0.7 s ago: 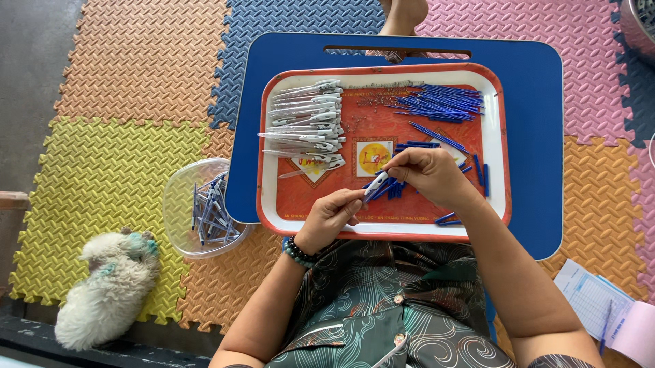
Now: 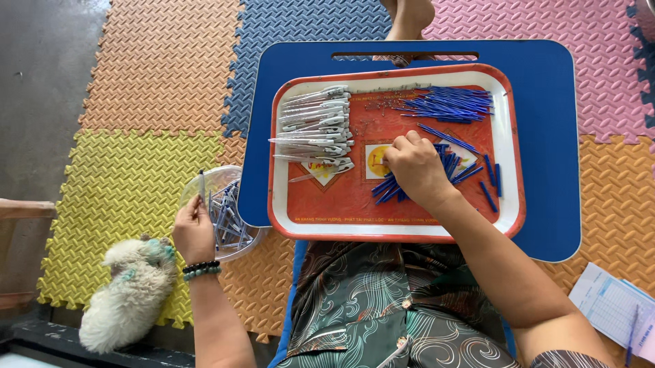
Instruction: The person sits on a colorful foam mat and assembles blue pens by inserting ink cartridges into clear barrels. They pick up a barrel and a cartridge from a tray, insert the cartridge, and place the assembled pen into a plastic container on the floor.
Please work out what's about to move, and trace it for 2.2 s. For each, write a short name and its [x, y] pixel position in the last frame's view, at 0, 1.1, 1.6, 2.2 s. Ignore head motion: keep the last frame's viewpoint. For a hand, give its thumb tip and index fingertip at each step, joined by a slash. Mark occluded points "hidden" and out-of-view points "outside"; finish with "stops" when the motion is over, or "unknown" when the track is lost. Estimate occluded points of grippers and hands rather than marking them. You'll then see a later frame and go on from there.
clear pen barrel with white clip: [324, 172] [387, 189] [389, 190] [377, 186]
left hand: [201, 203]/[199, 197] [373, 208]/[378, 195] [374, 209]/[378, 197] [368, 204]/[372, 191]
right hand: [389, 160]/[393, 158] [409, 167]/[416, 160] [405, 178]/[406, 173] [461, 151]/[467, 148]

